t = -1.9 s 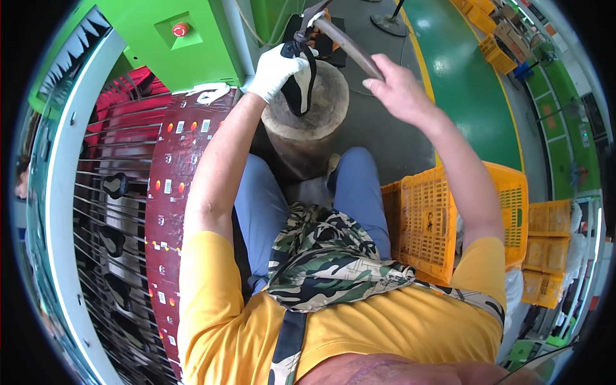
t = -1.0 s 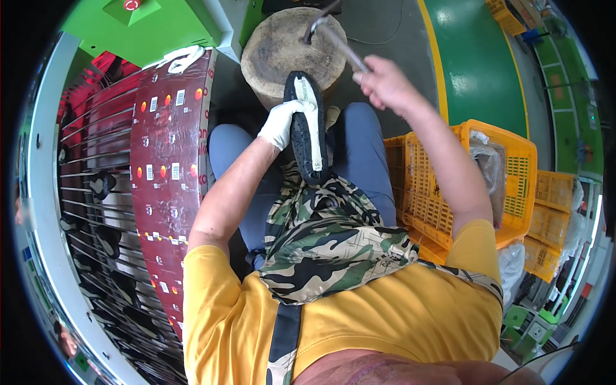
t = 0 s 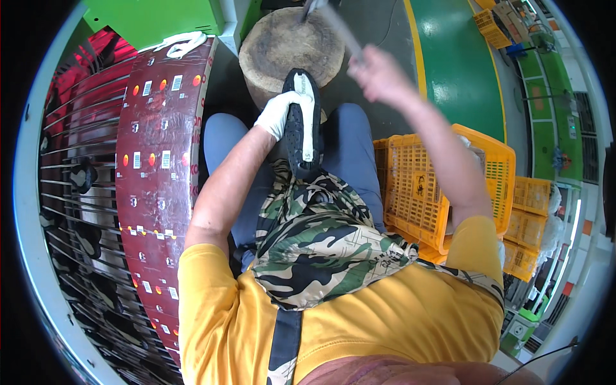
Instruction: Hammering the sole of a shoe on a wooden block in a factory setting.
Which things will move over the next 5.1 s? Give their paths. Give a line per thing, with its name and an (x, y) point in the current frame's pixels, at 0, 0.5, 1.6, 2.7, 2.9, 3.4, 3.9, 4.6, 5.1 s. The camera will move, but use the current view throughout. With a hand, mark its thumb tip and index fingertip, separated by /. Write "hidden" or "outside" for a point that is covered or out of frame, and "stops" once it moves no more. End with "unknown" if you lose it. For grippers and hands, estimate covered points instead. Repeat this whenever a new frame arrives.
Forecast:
hammer with wooden handle: (340, 29) (338, 19) (327, 68) (346, 57) (347, 59) (344, 60) (344, 61) (353, 34) (331, 38)
black shoe with white sole: (303, 123) (302, 122) (302, 123) (250, 106) (156, 118) (129, 171) (140, 182) (265, 99) (278, 87)
left hand: (303, 97)/(309, 99) (302, 93)/(307, 95) (302, 97)/(307, 98) (231, 85)/(238, 79) (128, 117)/(128, 106) (106, 231)/(110, 194) (122, 239)/(128, 214) (250, 124)/(258, 115) (279, 116)/(283, 106)
right hand: (351, 64)/(358, 65) (354, 52)/(358, 47) (344, 101)/(353, 100) (342, 82)/(346, 86) (341, 85)/(345, 88) (340, 87)/(344, 90) (339, 88)/(343, 91) (353, 61)/(357, 69) (341, 77)/(348, 64)

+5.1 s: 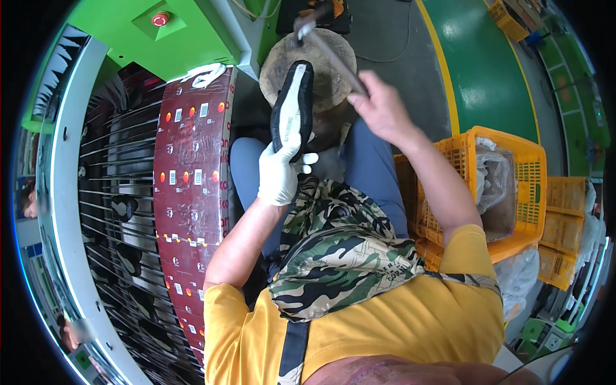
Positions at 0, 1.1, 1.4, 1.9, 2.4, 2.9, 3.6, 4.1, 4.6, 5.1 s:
hammer with wooden handle: (333, 58) (397, 23) (352, 28) (381, 26) (339, 55) (334, 71) (357, 43) (347, 78) (357, 79) (361, 82)
black shoe with white sole: (293, 110) (291, 111) (279, 112) (284, 115) (288, 114) (291, 115) (291, 113) (273, 129) (134, 171) (116, 175)
left hand: (296, 137)/(301, 127) (290, 140)/(292, 136) (279, 140)/(284, 132) (283, 143)/(290, 136) (288, 141)/(294, 133) (289, 144)/(295, 137) (290, 143)/(296, 136) (270, 148)/(286, 141) (142, 185)/(147, 168) (128, 156)/(141, 151)
right hand: (348, 93)/(355, 80) (376, 38)/(380, 35) (354, 54)/(359, 47) (357, 57)/(366, 52) (348, 93)/(357, 86) (351, 103)/(361, 98) (358, 81)/(370, 81) (353, 108)/(359, 109) (359, 104)/(362, 107) (362, 107)/(365, 110)

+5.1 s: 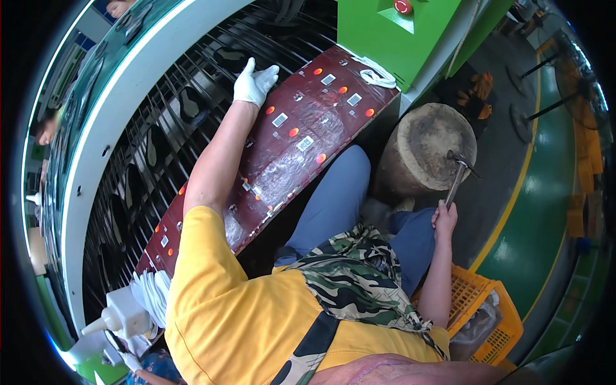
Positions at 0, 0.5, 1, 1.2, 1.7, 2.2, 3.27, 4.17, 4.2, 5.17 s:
hammer with wooden handle: (455, 183) (458, 185) (455, 181) (455, 179) (446, 173) (466, 171) (518, 143) (447, 191) (449, 191) (542, 187)
black shoe with white sole: hidden (280, 14) (278, 40) (300, 65) (410, 136) (444, 122) (453, 122) (415, 177) (410, 185) (399, 197)
left hand: (252, 59)/(262, 67) (288, 23)/(285, 29) (283, 45)/(283, 42) (292, 90)/(302, 87) (388, 133)/(385, 134) (449, 116)/(451, 102) (465, 131)/(463, 107) (422, 159)/(426, 155) (416, 165)/(420, 164) (412, 178)/(412, 180)
right hand: (441, 200)/(441, 203) (442, 201)/(442, 204) (438, 198)/(438, 199) (439, 195)/(437, 198) (429, 187)/(430, 190) (454, 188)/(452, 195) (503, 165)/(515, 157) (433, 210)/(434, 209) (434, 209)/(435, 208) (525, 171)/(525, 173)

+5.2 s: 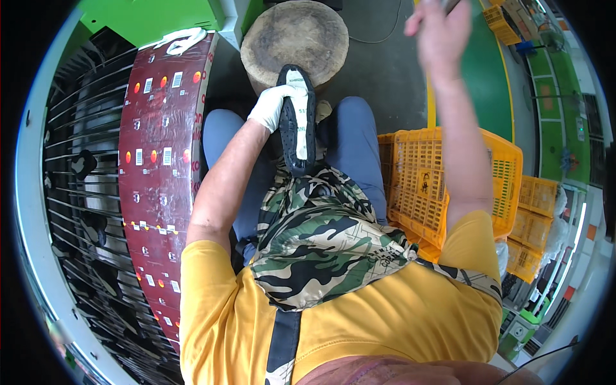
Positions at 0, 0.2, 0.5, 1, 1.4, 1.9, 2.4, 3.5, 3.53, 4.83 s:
hammer with wooden handle: (449, 6) (336, 23) (324, 60) (317, 46) (373, 25) (355, 36) (411, 17) (326, 55) (325, 56) (349, 23)
black shoe with white sole: (297, 119) (294, 123) (297, 122) (298, 124) (302, 121) (302, 123) (299, 125) (267, 54) (267, 57) (291, 85)
left hand: (299, 91)/(302, 92) (300, 94)/(303, 95) (302, 94)/(305, 96) (301, 93)/(305, 94) (304, 93)/(306, 94) (304, 94)/(303, 94) (303, 96)/(303, 95) (253, 56)/(249, 47) (254, 58)/(253, 48) (281, 118)/(291, 103)
right hand: outside/(414, 2) (361, 42)/(366, 41) (350, 70)/(355, 62) (345, 57)/(355, 51) (362, 63)/(367, 61) (365, 74)/(371, 71) (384, 44)/(387, 43) (336, 90)/(348, 84) (335, 91)/(348, 84) (362, 60)/(373, 47)

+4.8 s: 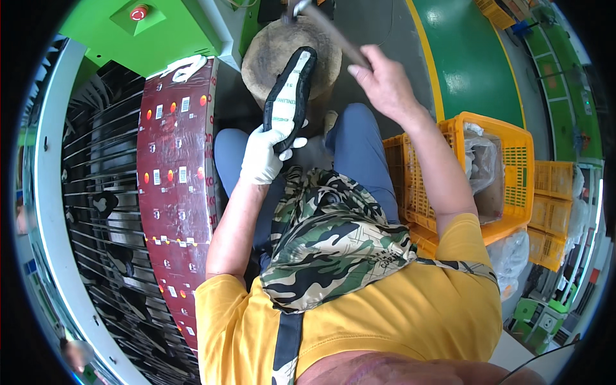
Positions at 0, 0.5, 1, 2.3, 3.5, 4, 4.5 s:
hammer with wooden handle: (333, 34) (365, 29) (387, 19) (313, 44) (331, 73) (356, 82) (355, 80)
black shoe with white sole: (290, 99) (284, 97) (289, 97) (276, 95) (285, 89) (272, 88) (170, 131)
left hand: (283, 131)/(292, 117) (283, 125)/(291, 112) (288, 124)/(295, 112) (278, 119)/(284, 106) (287, 113)/(293, 102) (276, 107)/(289, 100) (175, 159)/(191, 139)
right hand: (350, 67)/(360, 53) (363, 62)/(376, 59) (364, 48)/(377, 47) (329, 77)/(341, 70) (347, 96)/(356, 95) (354, 105)/(355, 107) (353, 101)/(355, 104)

